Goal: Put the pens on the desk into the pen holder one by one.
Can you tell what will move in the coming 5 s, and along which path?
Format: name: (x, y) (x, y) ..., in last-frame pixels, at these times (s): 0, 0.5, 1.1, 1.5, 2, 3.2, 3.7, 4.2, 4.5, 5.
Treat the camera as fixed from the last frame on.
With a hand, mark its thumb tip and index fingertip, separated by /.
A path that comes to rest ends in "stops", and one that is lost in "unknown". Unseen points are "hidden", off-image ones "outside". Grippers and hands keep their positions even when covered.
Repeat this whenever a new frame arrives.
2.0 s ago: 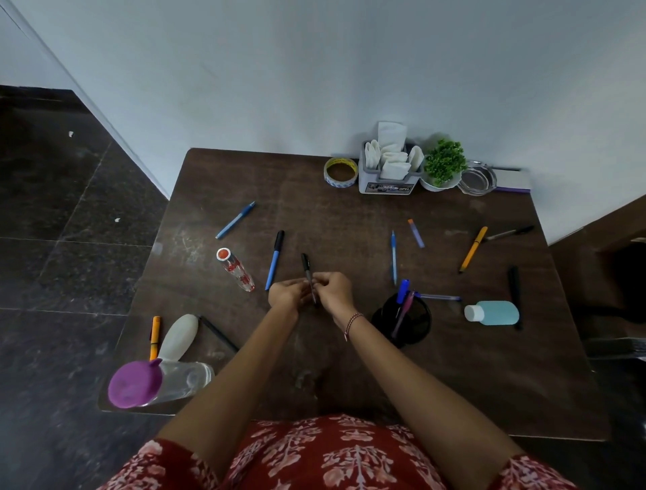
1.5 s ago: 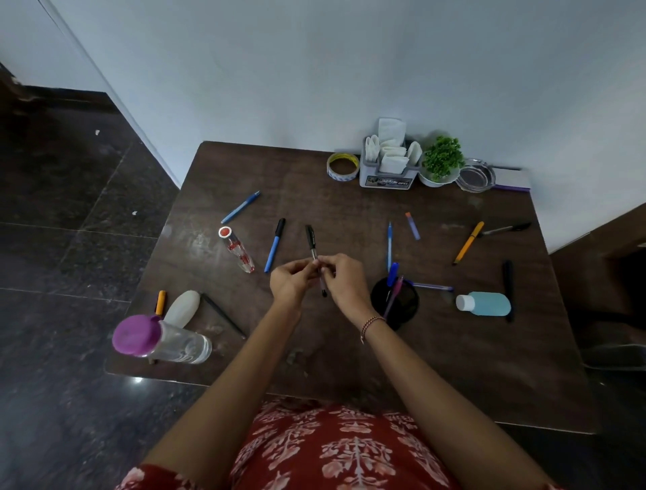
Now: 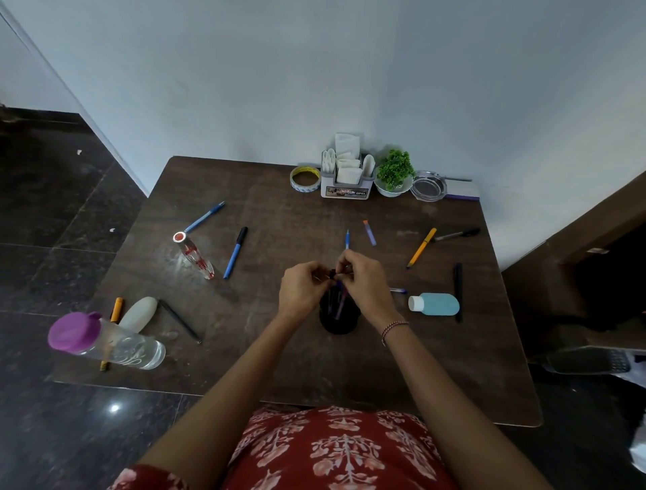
clear pen with dark blue cap: (398, 291) (398, 291) (398, 291) (398, 291) (398, 291) (364, 277) (403, 254) (390, 268) (372, 257) (349, 260)
left hand: (332, 280)/(328, 272) (330, 276)/(324, 271) (326, 263)/(316, 251) (357, 267)/(355, 260) (391, 274)/(391, 274) (396, 283)/(393, 278) (396, 248)/(392, 249) (409, 253)/(406, 252) (361, 247)/(376, 255) (354, 246)/(352, 237)
right hand: (341, 276)/(337, 272) (336, 274)/(332, 263) (354, 267)/(348, 256) (392, 264)/(387, 257) (416, 274)/(411, 265) (411, 279)/(407, 278) (420, 264)/(411, 251) (412, 262)/(409, 256) (378, 276)/(376, 269) (347, 287)/(344, 279)

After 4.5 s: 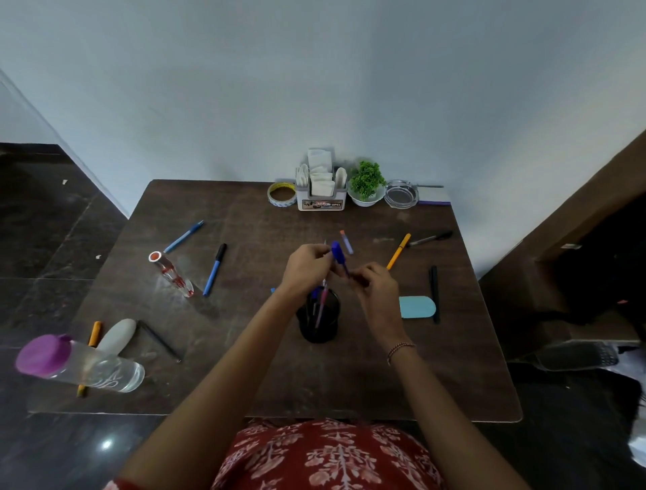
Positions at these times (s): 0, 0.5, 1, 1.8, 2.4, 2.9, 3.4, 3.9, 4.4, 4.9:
clear pen with dark blue cap: (343, 264) (321, 269) (317, 286) (314, 295) (307, 304) stops
small lead case with blue cap: (273, 291) (273, 291) (273, 291) (273, 291) (273, 291) (271, 297) (271, 303) (260, 306) (271, 263) (314, 275)
left hand: (330, 255)/(344, 262) (321, 254)/(319, 246) (315, 284)/(314, 274) (312, 295)/(309, 281) (288, 283)/(280, 268) (250, 293)/(257, 296) (260, 302)/(271, 307) (258, 314)/(259, 315) (266, 270)/(266, 263) (310, 282)/(311, 268)
right hand: (349, 282)/(347, 275) (320, 295)/(318, 287) (320, 286)/(320, 276) (317, 295)/(317, 288) (305, 278)/(305, 275) (265, 315)/(269, 292) (270, 315)/(272, 302) (266, 311)/(264, 300) (272, 261)/(272, 243) (317, 265)/(315, 259)

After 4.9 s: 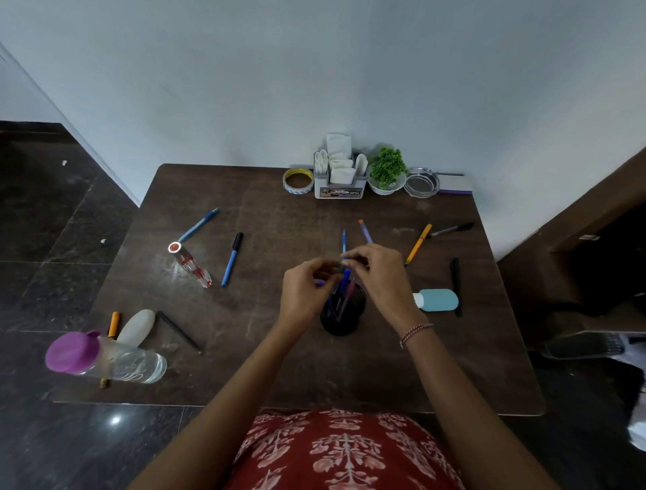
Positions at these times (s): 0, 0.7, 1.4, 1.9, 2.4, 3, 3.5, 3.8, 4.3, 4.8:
small lead case with blue cap: (340, 269) (340, 305) (340, 308) (341, 313) (341, 313) (341, 313) (341, 313) (341, 313) (341, 313) hidden
slim light blue pen: (344, 245) (344, 245) (344, 245) (344, 245) (344, 245) (343, 252) (341, 235) (335, 216) (348, 228) (342, 274)
left hand: (339, 276)/(339, 262) (337, 294)/(338, 285) (337, 297)/(335, 295) (331, 279)/(328, 280) (316, 244)/(320, 246) (332, 251)/(337, 258) (335, 246)/(338, 246) (338, 225)/(333, 226) (345, 242)/(342, 237) (344, 266)/(340, 256)
right hand: (347, 259)/(344, 253) (342, 291)/(342, 285) (343, 300)/(341, 291) (348, 286)/(346, 279) (368, 248)/(361, 248) (354, 265)/(348, 264) (344, 251)/(344, 246) (340, 237)/(340, 228) (358, 212)/(356, 208) (343, 249)/(344, 243)

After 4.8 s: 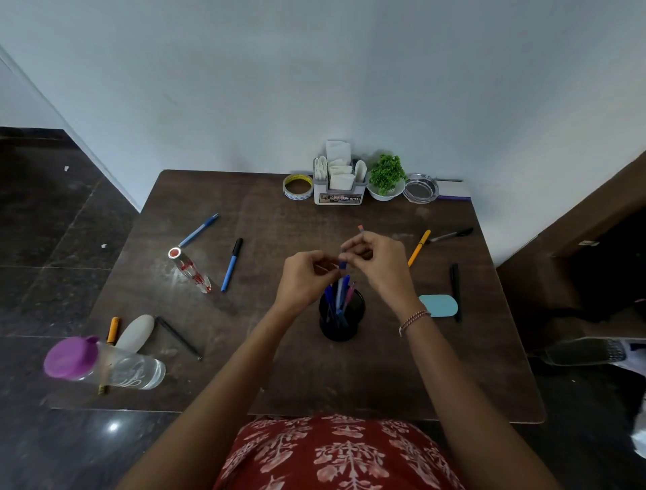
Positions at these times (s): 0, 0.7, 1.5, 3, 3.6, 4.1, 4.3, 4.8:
slim light blue pen: (341, 280) (332, 307) (324, 299) (324, 306) stops
small purple lead case with orange cap: (361, 229) (361, 229) (361, 229) (364, 235) (366, 243) (358, 220) (355, 218) (349, 234)
left hand: (343, 272)/(339, 262) (330, 303)/(325, 297) (317, 311)/(312, 297) (360, 216)/(369, 236) (356, 230)/(363, 242) (351, 227)/(352, 229) (352, 224)/(351, 227) (349, 240)/(347, 241)
right hand: (342, 255)/(343, 249) (327, 297)/(327, 291) (327, 288)/(325, 279) (373, 245)/(366, 244) (366, 253)/(369, 251) (359, 233)/(360, 229) (356, 232)/(358, 227) (354, 250)/(353, 242)

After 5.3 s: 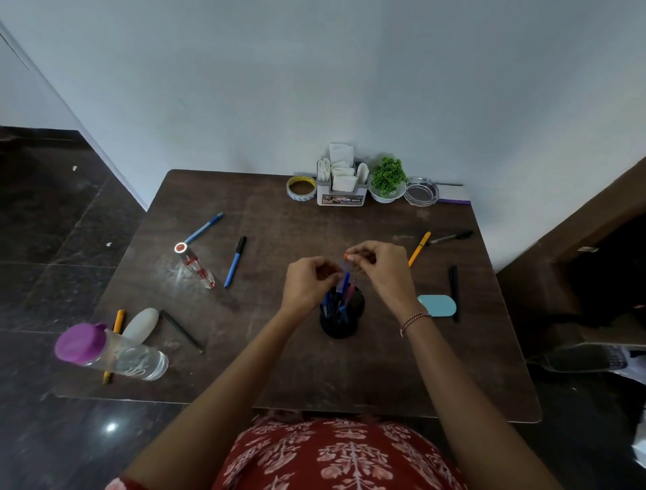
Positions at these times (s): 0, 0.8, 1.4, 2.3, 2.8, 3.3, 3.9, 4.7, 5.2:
small purple lead case with orange cap: (345, 272) (339, 304) (334, 316) hidden hidden hidden hidden hidden hidden
blue pen with black cap: (235, 262) (235, 262) (235, 262) (235, 262) (236, 255) (236, 260) (241, 268) (260, 257) (304, 250)
left hand: (341, 274)/(341, 268) (336, 298)/(333, 288) (333, 310)/(331, 304) (258, 268)/(255, 275) (230, 251)/(239, 270) (231, 258)/(234, 270) (234, 271)/(235, 274) (260, 253)/(258, 256) (307, 251)/(300, 248)
right hand: (350, 257)/(347, 253) (340, 298)/(342, 290) (335, 314)/(335, 305) (270, 262)/(261, 255) (245, 280)/(238, 274) (238, 281)/(232, 276) (245, 285)/(244, 279) (261, 273)/(261, 267) (307, 222)/(314, 215)

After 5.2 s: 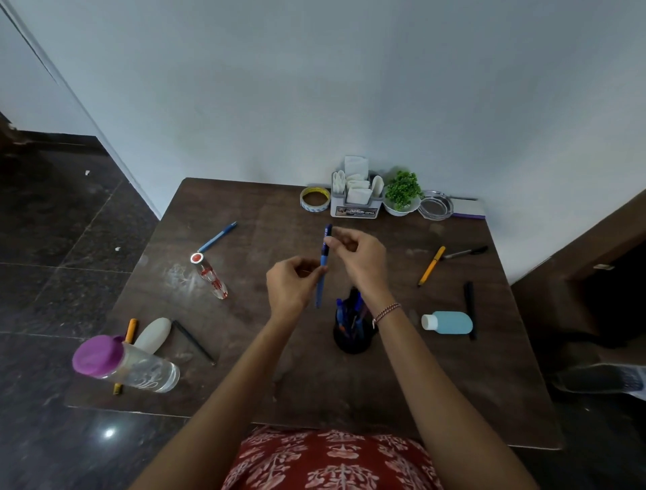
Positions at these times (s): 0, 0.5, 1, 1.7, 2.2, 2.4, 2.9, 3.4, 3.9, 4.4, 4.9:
blue pen with black cap: (323, 265) (368, 288) (365, 311) (358, 309) (361, 314) (361, 314) hidden hidden hidden hidden hidden
orange pen: (432, 266) (432, 266) (432, 266) (432, 266) (432, 266) (432, 266) (432, 266) (433, 264) (422, 261) (418, 247) (394, 268)
left hand: (326, 265)/(318, 262) (366, 282)/(361, 269) (360, 300)/(358, 288) (346, 299)/(347, 292) (346, 283)/(344, 280) (357, 263)/(358, 261) (414, 255)/(415, 256) (427, 265)/(434, 271) (423, 271)/(430, 270) (409, 256)/(415, 257) (384, 246)/(383, 244)
right hand: (327, 237)/(333, 229) (360, 265)/(363, 252) (372, 293)/(359, 283) (357, 300)/(357, 294) (357, 298)/(358, 291) (371, 280)/(371, 275) (433, 267)/(430, 264) (432, 274)/(422, 272) (424, 273)/(424, 269) (422, 265)/(419, 260) (402, 291)/(397, 285)

